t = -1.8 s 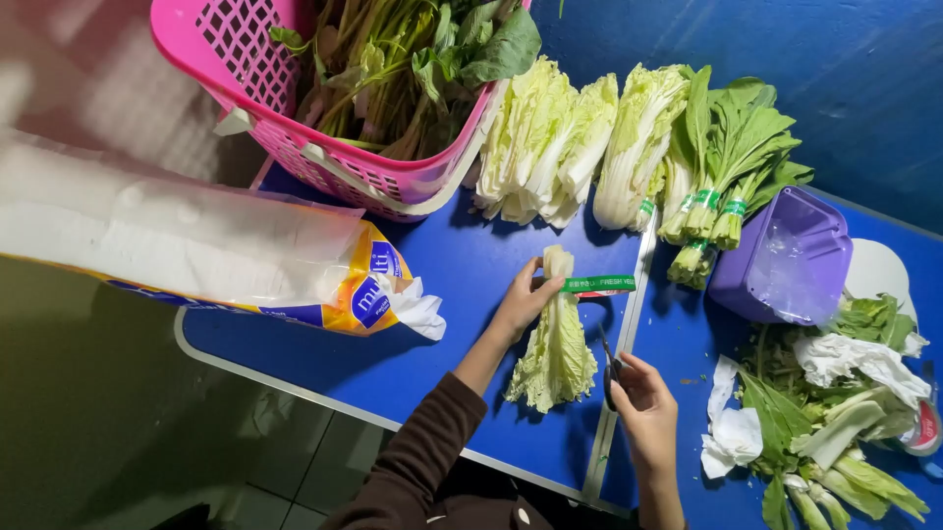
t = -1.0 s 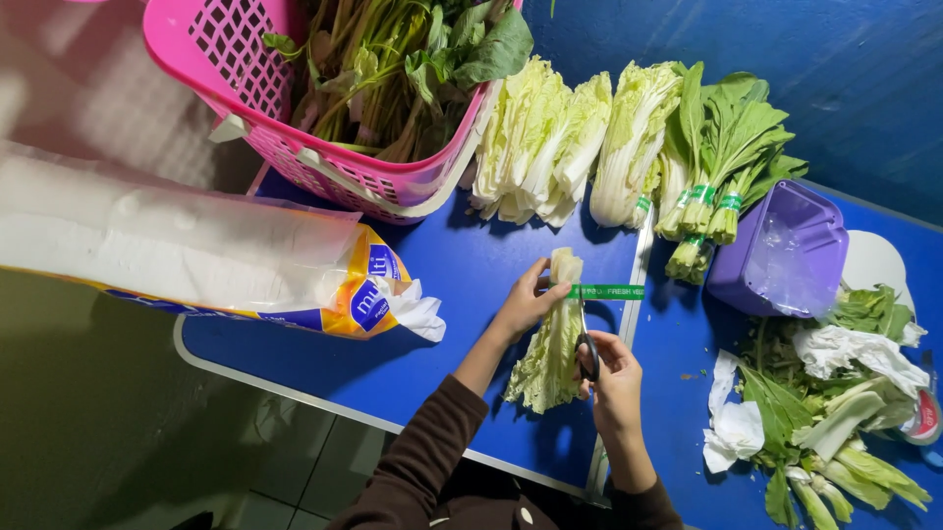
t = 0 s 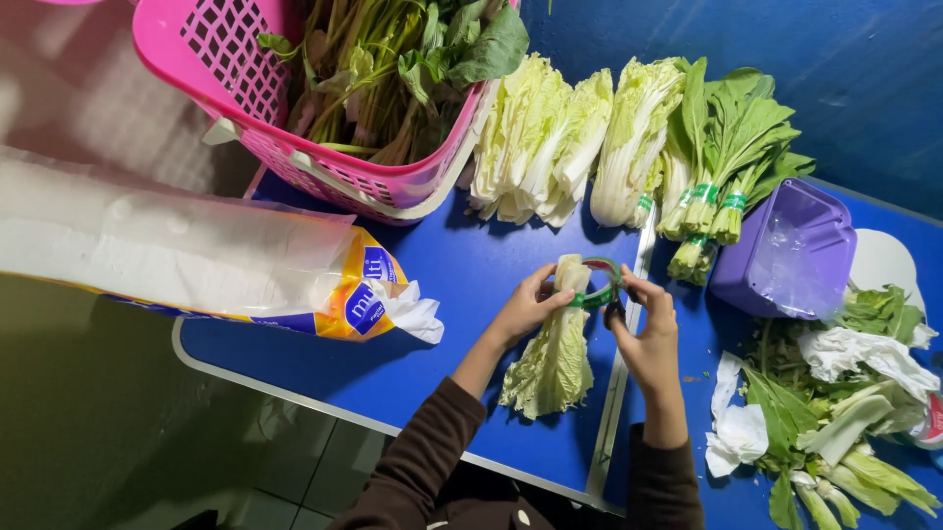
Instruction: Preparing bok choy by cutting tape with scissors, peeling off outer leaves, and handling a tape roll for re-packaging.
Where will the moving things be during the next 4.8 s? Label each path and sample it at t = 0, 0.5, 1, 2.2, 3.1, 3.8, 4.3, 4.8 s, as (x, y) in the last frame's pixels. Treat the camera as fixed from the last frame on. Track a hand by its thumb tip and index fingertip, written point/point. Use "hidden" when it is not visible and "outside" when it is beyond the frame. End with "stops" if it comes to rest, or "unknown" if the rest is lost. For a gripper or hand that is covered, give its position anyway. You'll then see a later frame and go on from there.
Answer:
taped napa cabbage bundle: (556, 344) (559, 322) (729, 87) (678, 141) stops
black-handled scissors: (616, 312) (641, 335) (670, 336) (678, 344) hidden (725, 355) stops
green tape roll: (595, 281) (623, 299) (661, 299) (665, 330) hidden (717, 314) stops
small cabbage leaf: hidden hidden hidden hidden (640, 295) (713, 300) (734, 313) (747, 313)
bunch of loose cabbage leaves: hidden hidden hidden hidden hidden (593, 121) (600, 112) (652, 12)
left hand: (576, 292)/(573, 270) (580, 301)/(581, 263) (715, 158)/(743, 157) (528, 186)/(541, 162) (646, 283)/(664, 238) (593, 174)/(571, 168) (609, 146)/(579, 117) (633, 27)/outside
right hand: (604, 307)/(624, 280) (630, 329)/(645, 311) (656, 329)/(680, 309) (658, 364)/(691, 330) (635, 280)/(631, 276) (705, 286)/(697, 283) (732, 297)/(726, 280) (745, 297)/(743, 277)

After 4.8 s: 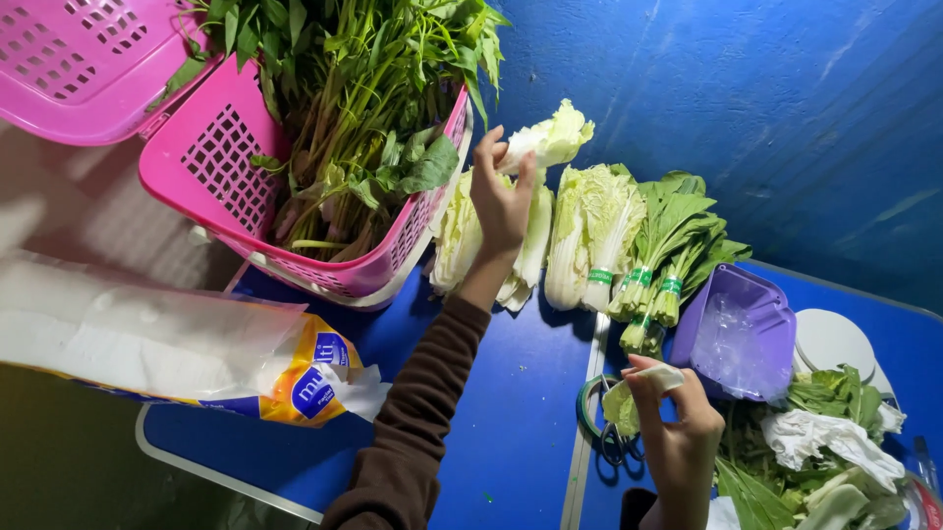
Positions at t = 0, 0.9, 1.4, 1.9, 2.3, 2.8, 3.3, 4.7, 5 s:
small cabbage leaf: (638, 395) (561, 394) hidden hidden hidden hidden hidden hidden hidden
bunch of loose cabbage leaves: (545, 141) (519, 392) (527, 369) (547, 379) (545, 377) (552, 372) (523, 374) (589, 373) (562, 365)
left hand: (527, 153)/(501, 132) (522, 358)/(548, 307) (546, 365)/(545, 317) (539, 389)/(550, 326) (500, 326)/(527, 326) (510, 323)/(525, 322) (544, 343)/(548, 308) (581, 352)/(600, 314) (546, 318)/(566, 291)
right hand: (632, 379)/(635, 360) (559, 390)/(556, 382) (525, 373)/(523, 367) (549, 390)/(561, 382) (548, 385)/(560, 385) (544, 381)/(556, 390) (556, 385)/(545, 377) (595, 370)/(630, 357) (586, 380)/(625, 374)

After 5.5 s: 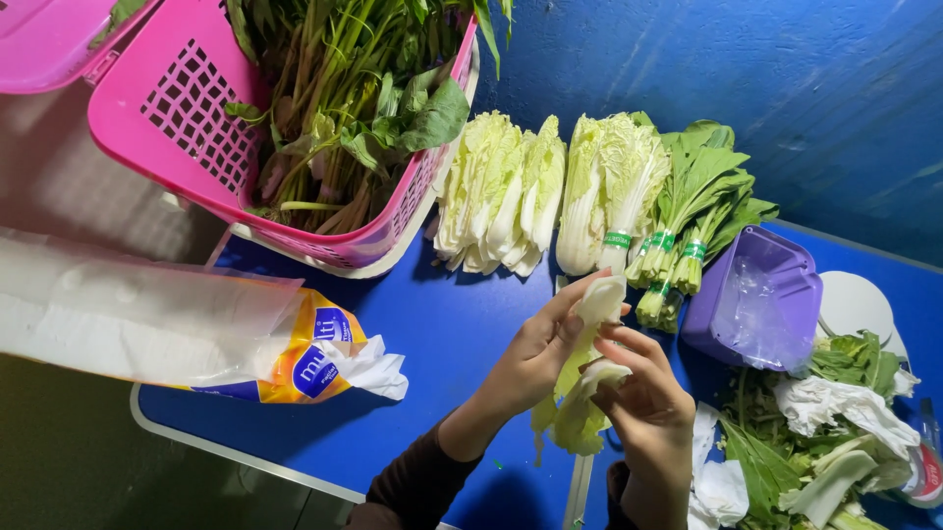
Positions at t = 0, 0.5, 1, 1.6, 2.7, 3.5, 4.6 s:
bunch of loose cabbage leaves: (585, 365) (592, 368) (602, 368) (601, 367) (618, 378) (617, 371) (608, 381)
left hand: (581, 316)/(611, 275) (596, 331)/(618, 283) (604, 335)/(636, 304) (595, 319)/(623, 296) (640, 373)/(654, 328) (605, 346)/(618, 287) (618, 349)/(620, 294)
right hand: (591, 386)/(598, 343) (599, 377)/(607, 337) (595, 386)/(613, 351) (612, 377)/(644, 352) (647, 371)/(656, 346) (619, 376)/(632, 350) (609, 387)/(625, 362)

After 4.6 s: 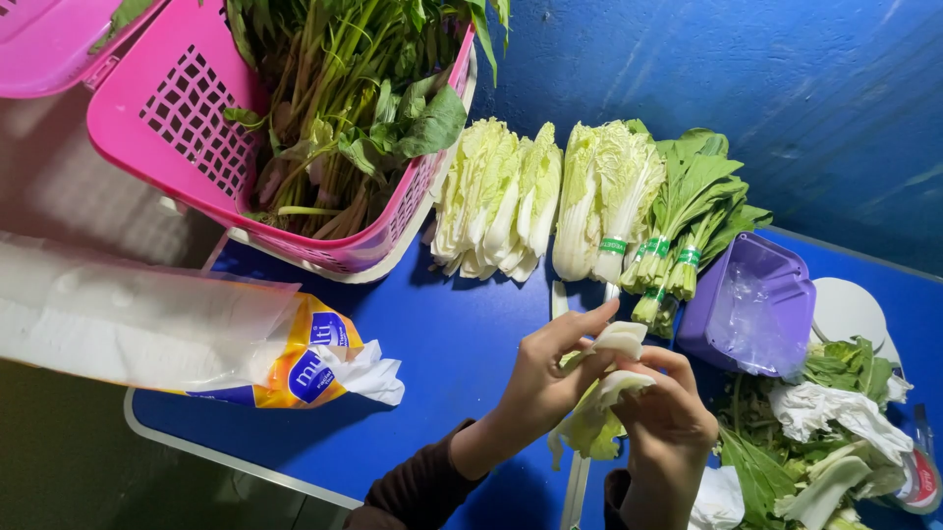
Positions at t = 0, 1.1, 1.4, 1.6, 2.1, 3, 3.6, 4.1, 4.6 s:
small cabbage leaf: hidden hidden hidden hidden hidden (673, 407) (679, 414) (663, 418) (639, 414)
bunch of loose cabbage leaves: (604, 386) (609, 388) (605, 393) (612, 385) (607, 385) (595, 361) (600, 389) (610, 379) (599, 370)
left hand: (614, 353)/(616, 299) (606, 369)/(631, 332) (597, 367)/(624, 327) (610, 375)/(632, 329) (615, 375)/(628, 333) (595, 348)/(601, 308) (602, 352)/(621, 332) (606, 360)/(626, 332) (597, 332)/(623, 325)
right hand: (605, 391)/(620, 367) (624, 373)/(655, 375) (628, 377)/(655, 369) (630, 374)/(662, 361) (625, 371)/(654, 371) (627, 392)/(663, 355) (638, 379)/(650, 388) (625, 377)/(636, 376) (614, 359)/(628, 364)

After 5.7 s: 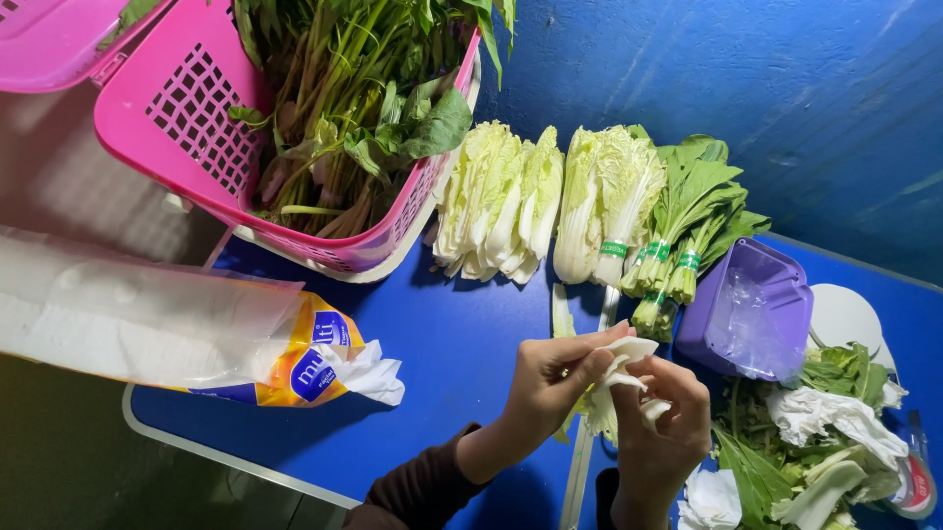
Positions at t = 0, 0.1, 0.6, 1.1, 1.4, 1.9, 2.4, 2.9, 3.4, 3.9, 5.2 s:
small cabbage leaf: (656, 409) (656, 409) (663, 408) (681, 397) (674, 404) (678, 395) (689, 404) (660, 402) (657, 401) (669, 392) (671, 420)
bunch of loose cabbage leaves: (610, 380) (613, 376) (587, 378) (595, 369) (590, 398) (585, 370) (587, 351) (603, 378) (603, 381) (597, 378) (614, 377)
left hand: (610, 356)/(626, 339) (609, 362)/(624, 328) (592, 340)/(606, 308) (568, 319)/(582, 305) (600, 393)/(608, 395) (584, 345)/(597, 337) (578, 321)/(583, 305) (611, 351)/(617, 336) (609, 389)/(628, 353) (604, 374)/(618, 354) (620, 366)/(625, 322)
right hand: (617, 372)/(651, 365) (619, 376)/(645, 352) (624, 370)/(639, 369) (647, 353)/(656, 350) (640, 366)/(654, 370) (644, 367)/(649, 369) (650, 365)/(657, 369) (626, 360)/(630, 372) (630, 358)/(637, 368) (632, 362)/(653, 329) (638, 375)/(650, 368)

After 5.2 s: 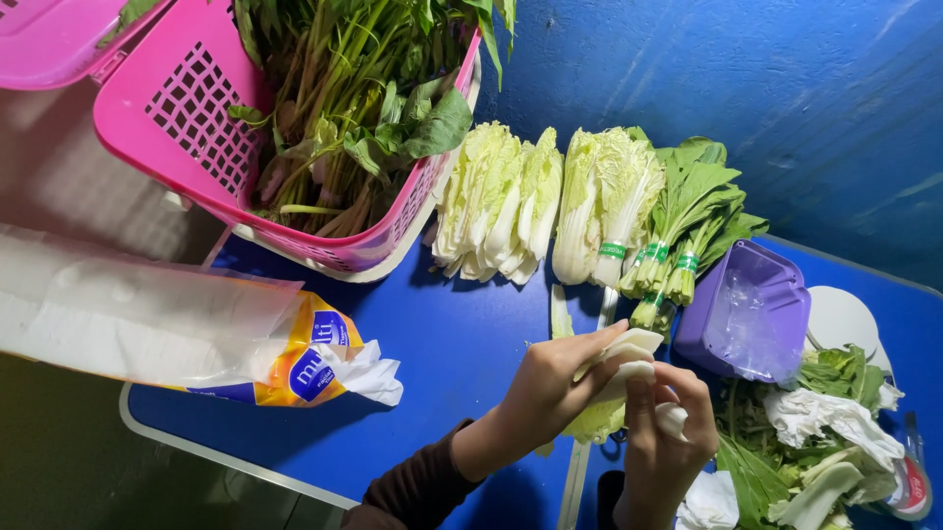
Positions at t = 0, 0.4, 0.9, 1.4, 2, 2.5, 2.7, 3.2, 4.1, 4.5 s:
small cabbage leaf: (670, 420) (677, 414) (635, 407) (624, 418) hidden hidden hidden hidden hidden hidden
bunch of loose cabbage leaves: (614, 377) (619, 382) (591, 351) (616, 374) (621, 382) (603, 385) (583, 395) (586, 417) (492, 336) (534, 352)
long pale cabbage leaf: (541, 193) (541, 193) (541, 193) (541, 193) (541, 193) (541, 193) (541, 193) (531, 189) (640, 276) (596, 416)
left hand: (620, 366)/(625, 322) (633, 399)/(640, 329) (602, 339)/(602, 304) (632, 379)/(637, 335) (637, 401)/(637, 324) (618, 383)/(620, 324) (603, 402)/(611, 346) (599, 428)/(611, 367) (502, 312)/(487, 269) (558, 336)/(549, 288)
right hand: (638, 376)/(650, 368) (652, 366)/(665, 363) (662, 396)/(694, 338) (649, 377)/(671, 369) (651, 371)/(674, 369) (676, 401)/(641, 378) (671, 316)/(657, 317) (516, 243)/(517, 227) (721, 290)/(707, 313) (674, 384)/(641, 365)

